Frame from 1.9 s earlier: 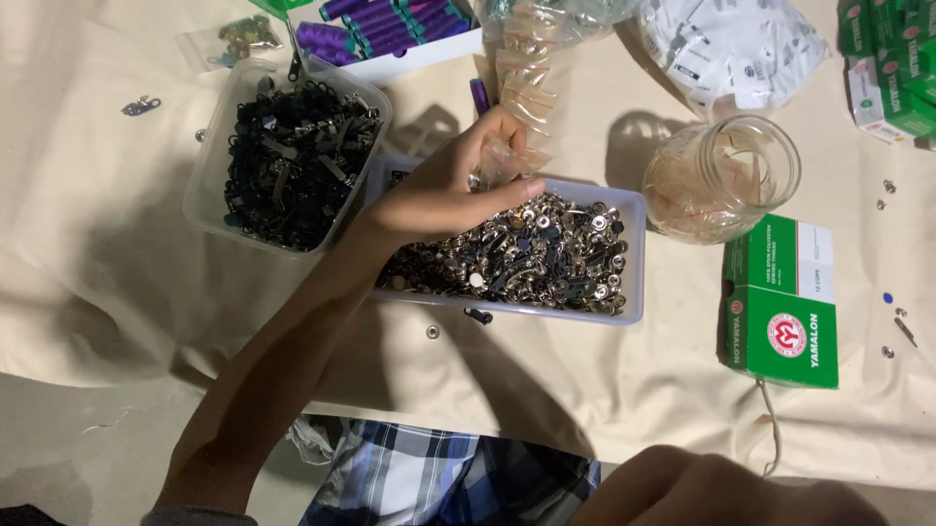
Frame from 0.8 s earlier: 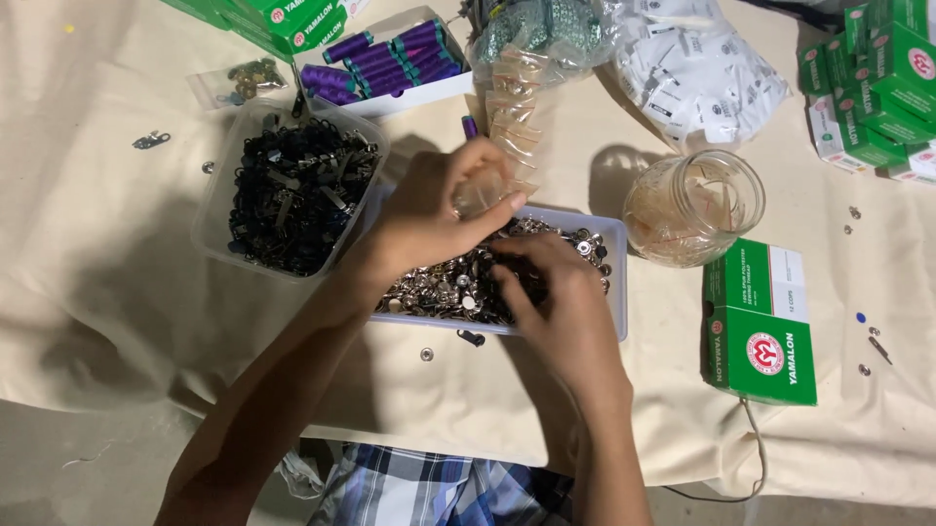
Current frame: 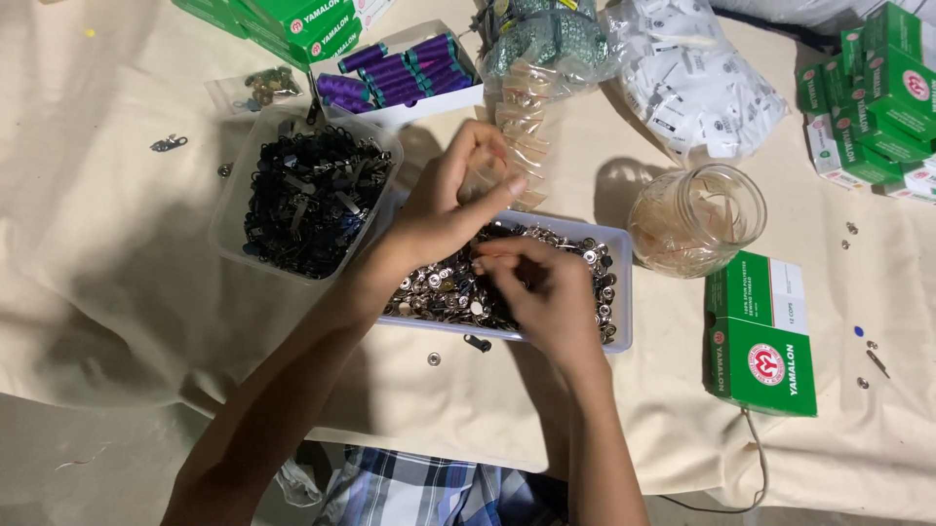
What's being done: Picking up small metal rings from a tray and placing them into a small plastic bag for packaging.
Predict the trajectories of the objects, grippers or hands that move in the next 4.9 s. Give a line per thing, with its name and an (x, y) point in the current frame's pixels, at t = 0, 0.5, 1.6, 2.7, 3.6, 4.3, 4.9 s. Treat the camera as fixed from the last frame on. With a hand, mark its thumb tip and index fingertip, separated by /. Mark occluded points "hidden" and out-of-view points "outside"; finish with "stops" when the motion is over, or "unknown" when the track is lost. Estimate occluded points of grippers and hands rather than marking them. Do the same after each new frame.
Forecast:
small clear plastic bag: (484, 178) (510, 202) (496, 198) (499, 227) (505, 223) stops
small metal ring: (478, 263) (525, 243) hidden hidden hidden hidden hidden
left hand: (519, 191)/(505, 161) (529, 219)/(536, 189) (515, 202)/(501, 190) (531, 249)/(540, 230) (522, 247)/(548, 212) (518, 230)/(547, 191) (517, 235)/(536, 201)
right hand: (486, 268)/(476, 251) (540, 256)/(536, 236) (539, 266)/(533, 241) (531, 262)/(537, 254) (544, 259)/(558, 249) (516, 278)/(515, 268) (509, 282)/(509, 262)

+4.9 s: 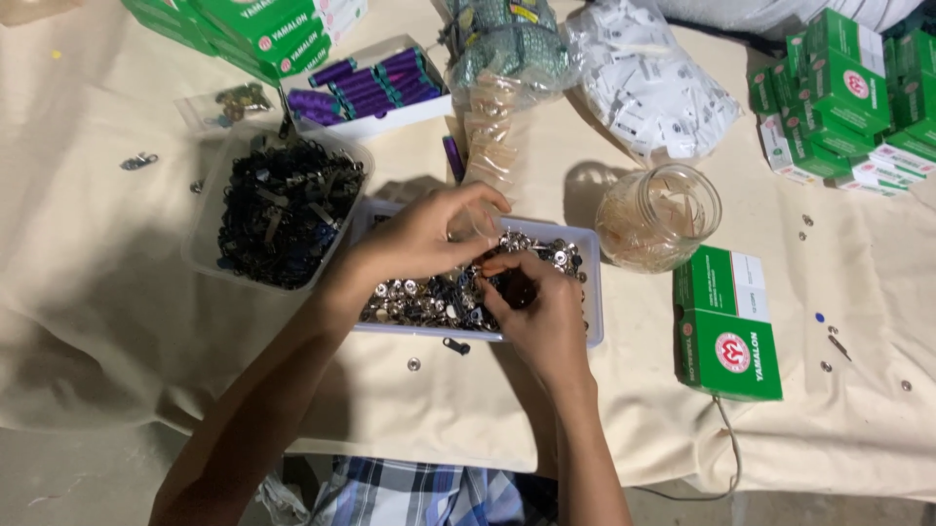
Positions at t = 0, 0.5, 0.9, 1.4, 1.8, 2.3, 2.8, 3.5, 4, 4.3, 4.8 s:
small clear plastic bag: (472, 224) (474, 223) (485, 241) (483, 251) (473, 206) (472, 195) (470, 216) (450, 196) (447, 186) (404, 162) (422, 169)
small metal ring: hidden (480, 274) (520, 255) (506, 253) hidden hidden hidden hidden hidden hidden hidden
left hand: (488, 239)/(506, 206) (496, 237)/(515, 203) (502, 263)/(526, 211) (503, 280)/(533, 234) (491, 215)/(506, 178) (484, 204)/(488, 149) (494, 198)/(507, 199) (454, 165)/(473, 162) (441, 155)/(463, 160) (387, 129)/(417, 124) (405, 137)/(435, 132)
right hand: (483, 284)/(482, 265) (483, 280)/(487, 269) (523, 265)/(531, 252) (506, 263)/(516, 249) (500, 278)/(500, 262) (481, 295)/(477, 276) (510, 276)/(509, 261) (522, 272)/(516, 253) (490, 276)/(493, 262) (392, 281)/(391, 272) (404, 269)/(400, 264)

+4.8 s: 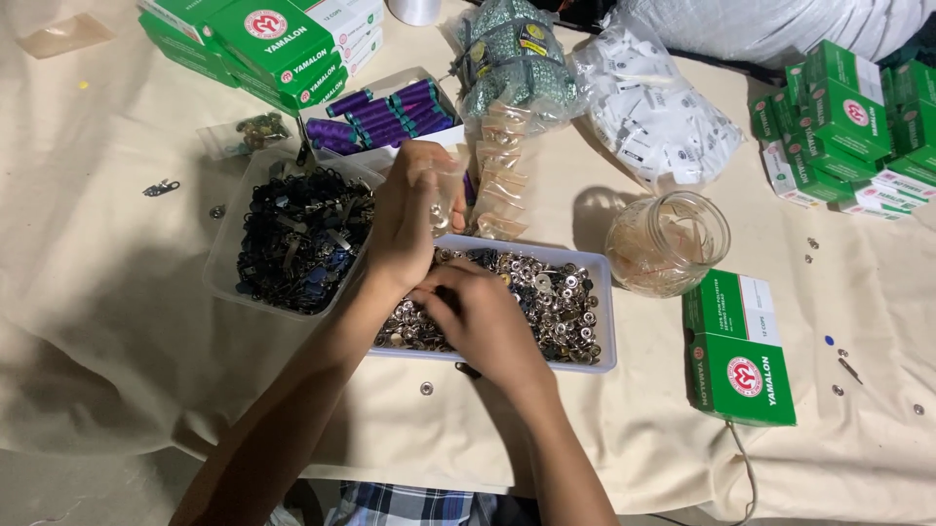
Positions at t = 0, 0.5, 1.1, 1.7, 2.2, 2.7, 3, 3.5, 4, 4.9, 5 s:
small clear plastic bag: (443, 200) (508, 278) (505, 287) (496, 258) (497, 262) (498, 260) (501, 265) stops
small metal ring: hidden (556, 280) (527, 295) hidden hidden hidden hidden hidden hidden hidden hidden
left hand: (429, 170)/(455, 165) (523, 298)/(533, 268) (514, 304)/(538, 267) (505, 279)/(510, 231) (502, 283)/(520, 234) (502, 266)/(508, 240) (517, 283)/(517, 254) (504, 278)/(516, 245) (502, 281)/(506, 254) (507, 286)/(516, 254) (510, 293)/(516, 256)
right hand: (423, 295)/(418, 290) (553, 290)/(567, 275) (529, 302)/(532, 291) (551, 290)/(538, 273) (547, 287)/(543, 268) (545, 294)/(534, 269) (535, 299)/(531, 275) (537, 299)/(539, 266) (515, 322)/(525, 271) (531, 293)/(528, 276) (534, 291)/(527, 277)

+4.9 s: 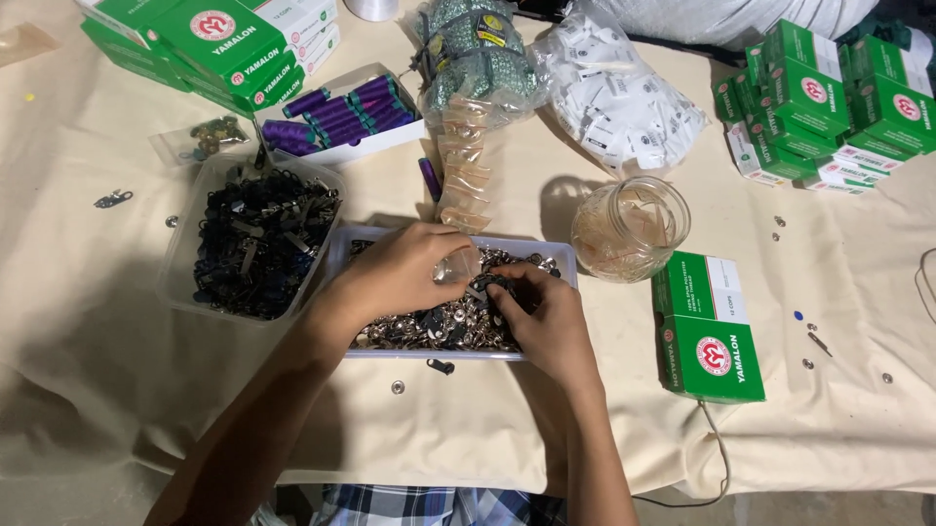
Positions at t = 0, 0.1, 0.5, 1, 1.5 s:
small clear plastic bag: (456, 267) (457, 265) (457, 270) (459, 251) (453, 239)
left hand: (466, 280)/(476, 248) (469, 287)/(476, 250) (471, 285)/(477, 255) (474, 259)/(483, 236) (472, 246)/(470, 228)
right hand: (493, 287)/(491, 270) (496, 284)/(490, 270) (486, 304)/(489, 269) (471, 312)/(488, 260) (448, 302)/(462, 257)

